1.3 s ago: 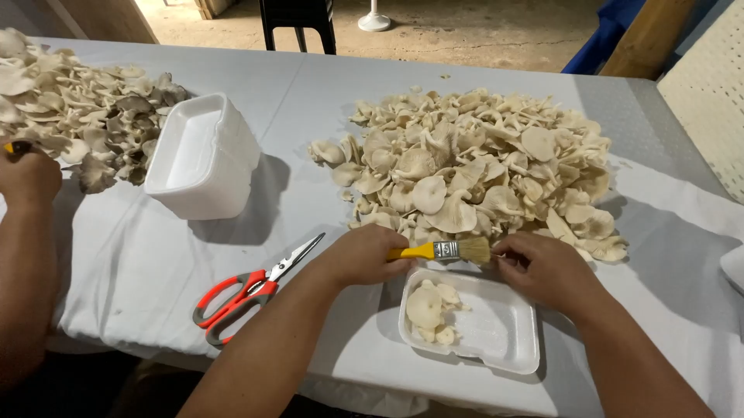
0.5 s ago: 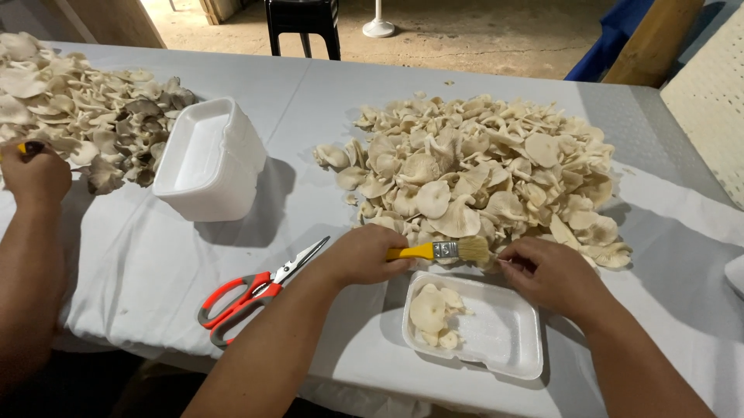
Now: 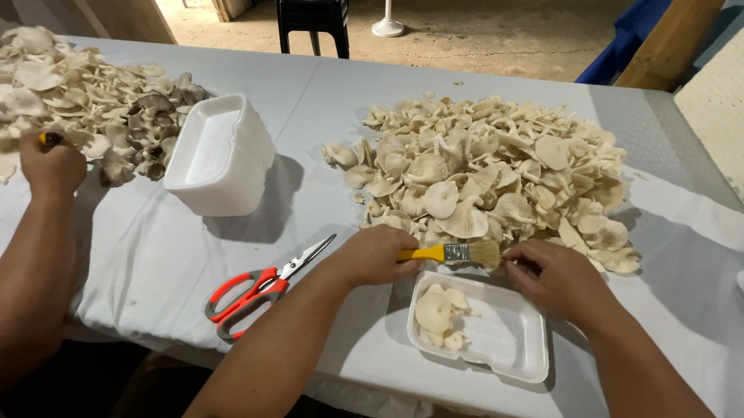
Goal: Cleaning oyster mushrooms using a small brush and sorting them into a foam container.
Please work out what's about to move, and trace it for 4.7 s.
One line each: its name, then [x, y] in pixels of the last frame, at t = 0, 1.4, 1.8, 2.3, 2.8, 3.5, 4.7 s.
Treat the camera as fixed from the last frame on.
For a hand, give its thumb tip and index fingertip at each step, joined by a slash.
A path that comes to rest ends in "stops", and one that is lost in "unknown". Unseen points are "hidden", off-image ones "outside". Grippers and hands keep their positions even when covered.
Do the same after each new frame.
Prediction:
left hand: [417, 266]/[419, 258] [414, 261]/[397, 263] [419, 263]/[403, 263] [418, 266]/[418, 259] [411, 260]/[395, 263] [420, 267]/[423, 259] [431, 267]/[409, 270]
right hand: [504, 266]/[506, 262] [519, 260]/[516, 260] [516, 263]/[512, 261] [507, 263]/[503, 258] [516, 262]/[514, 259] [510, 271]/[506, 260] [520, 269]/[509, 260]

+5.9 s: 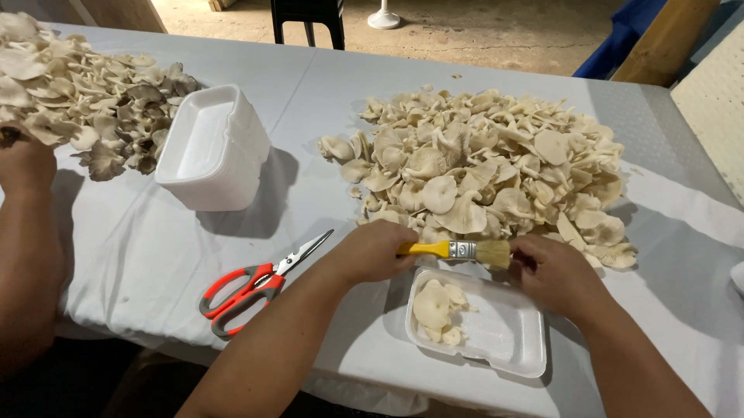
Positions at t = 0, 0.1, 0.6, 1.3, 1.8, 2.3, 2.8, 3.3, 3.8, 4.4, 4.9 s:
yellow-handled brush: [458, 250] [459, 252] [442, 234] [452, 245] [454, 250] [449, 243] [448, 241] [457, 252] [438, 238] [452, 251] [436, 235]
left hand: [412, 260]/[420, 250] [413, 262]/[417, 255] [393, 245]/[388, 248] [412, 255]/[396, 257] [411, 259]/[416, 250] [408, 255]/[408, 246] [410, 254]/[408, 246] [411, 260]/[419, 249] [395, 249]/[401, 238] [408, 258]/[413, 246] [393, 248]/[398, 237]
right hand: [516, 265]/[504, 256] [508, 268]/[503, 256] [515, 255]/[510, 251] [515, 263]/[503, 252] [510, 265]/[506, 252] [515, 252]/[517, 247] [511, 254]/[514, 250] [511, 261]/[509, 254] [513, 256]/[516, 253] [507, 262]/[504, 255] [507, 256]/[508, 252]

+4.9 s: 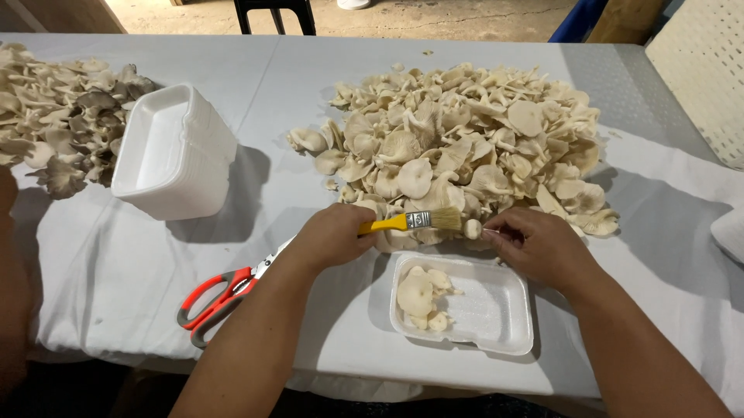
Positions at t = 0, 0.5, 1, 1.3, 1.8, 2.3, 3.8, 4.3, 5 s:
yellow-handled brush: [414, 221] [431, 234] [412, 217] [415, 220] [416, 220] [417, 220] [430, 230] [423, 230] [429, 233]
small round white mushroom: [473, 229] [472, 236] [470, 243] [449, 295] [442, 305] stops
yellowish oyster mushroom: hidden hidden hidden hidden hidden hidden [463, 221] [486, 213] [472, 221]
left hand: [371, 239]/[376, 227] [386, 248]/[390, 237] [369, 235]/[373, 225] [373, 237]/[377, 223] [374, 238]/[379, 224] [374, 239]/[377, 229] [384, 244]/[391, 227] [381, 242]/[383, 230] [384, 245]/[390, 229]
right hand: [487, 236]/[488, 231] [484, 245]/[483, 234] [486, 247]/[484, 244] [462, 301]/[466, 293] [453, 304]/[456, 301] [503, 243]/[502, 233] [478, 238]/[480, 228] [504, 219]/[506, 212] [490, 225]/[490, 222]

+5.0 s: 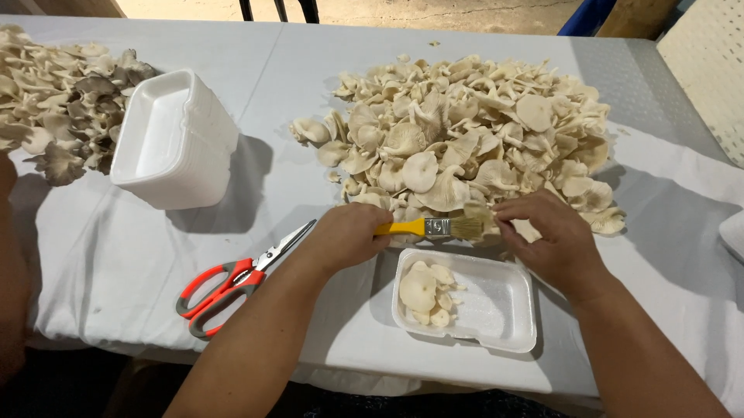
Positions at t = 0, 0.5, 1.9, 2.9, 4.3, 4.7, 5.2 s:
yellow-handled brush: [432, 228] [437, 227] [437, 218] [433, 216] [427, 220] [430, 219] [418, 202]
yellowish oyster mushroom: [478, 216] [475, 217] [475, 231] [485, 228] [486, 224] [487, 225] [493, 217]
left hand: [386, 239]/[393, 222] [389, 238]/[397, 222] [382, 219]/[383, 216] [390, 229]/[390, 217] [381, 232]/[386, 219] [386, 232]/[388, 218] [373, 218]/[372, 217]
right hand: [496, 221]/[496, 217] [492, 231]/[493, 216] [494, 239]/[503, 221] [503, 225]/[502, 211] [501, 240]/[504, 228] [500, 239]/[503, 229] [507, 240]/[513, 235]

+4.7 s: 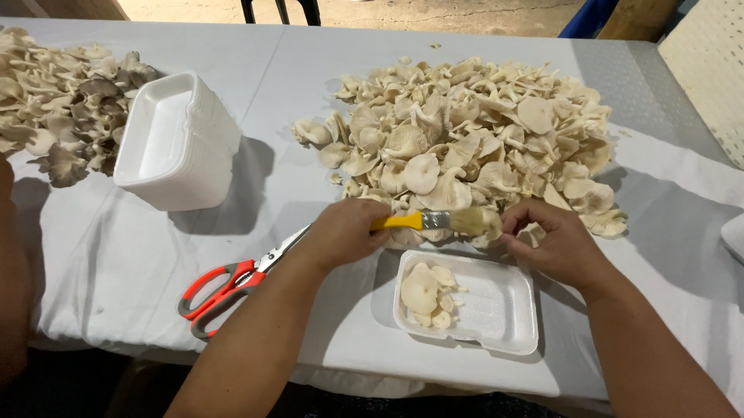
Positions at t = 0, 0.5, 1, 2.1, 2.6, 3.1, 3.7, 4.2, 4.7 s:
yellow-handled brush: [431, 221] [419, 204] [423, 207] [425, 211] [423, 217] [420, 220] [424, 222] [425, 223] [431, 228]
yellowish oyster mushroom: [488, 226] [495, 218] [458, 274] [447, 282] stops
broad cream oyster mushroom: hidden hidden hidden [578, 182] [578, 182] [582, 189] [601, 174] [546, 202] [531, 220]
left hand: [387, 233]/[390, 219] [375, 220]/[373, 218] [372, 222]/[373, 223] [380, 226]/[386, 213] [370, 230]/[369, 235] [372, 232]/[369, 236] [374, 232]/[369, 235] [380, 235]/[367, 236] [396, 237]/[374, 239]
right hand: [501, 241]/[505, 231] [508, 242]/[515, 236] [479, 285]/[475, 282] [465, 296]/[463, 290] [620, 178]/[622, 179] [572, 188]/[588, 191] [615, 181]/[620, 183] [550, 205]/[548, 198] [534, 218]/[526, 221]

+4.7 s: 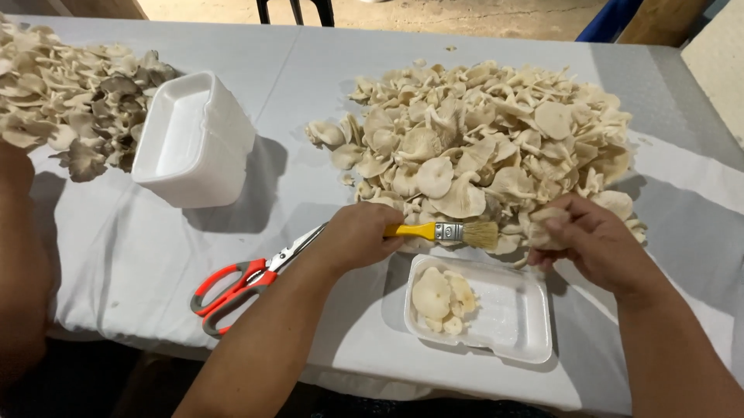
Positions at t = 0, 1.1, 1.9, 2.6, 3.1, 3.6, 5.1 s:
yellow-handled brush: [444, 232] [430, 227] [432, 222] [435, 220] [440, 219] [445, 227] [444, 199]
broad cream oyster mushroom: [548, 226] [492, 222] [536, 223] [531, 225] [532, 228] [518, 224] [512, 241]
left hand: [408, 240]/[386, 241] [391, 241]/[374, 245] [391, 237]/[374, 243] [397, 236]/[382, 246] [412, 236]/[392, 242] [409, 241]/[398, 245] [411, 223]/[403, 218]
right hand: [549, 224]/[541, 227] [523, 243]/[509, 215] [548, 213]/[556, 201] [542, 209]/[546, 212] [534, 231]/[554, 226] [537, 223]/[534, 212] [527, 243]/[521, 221]

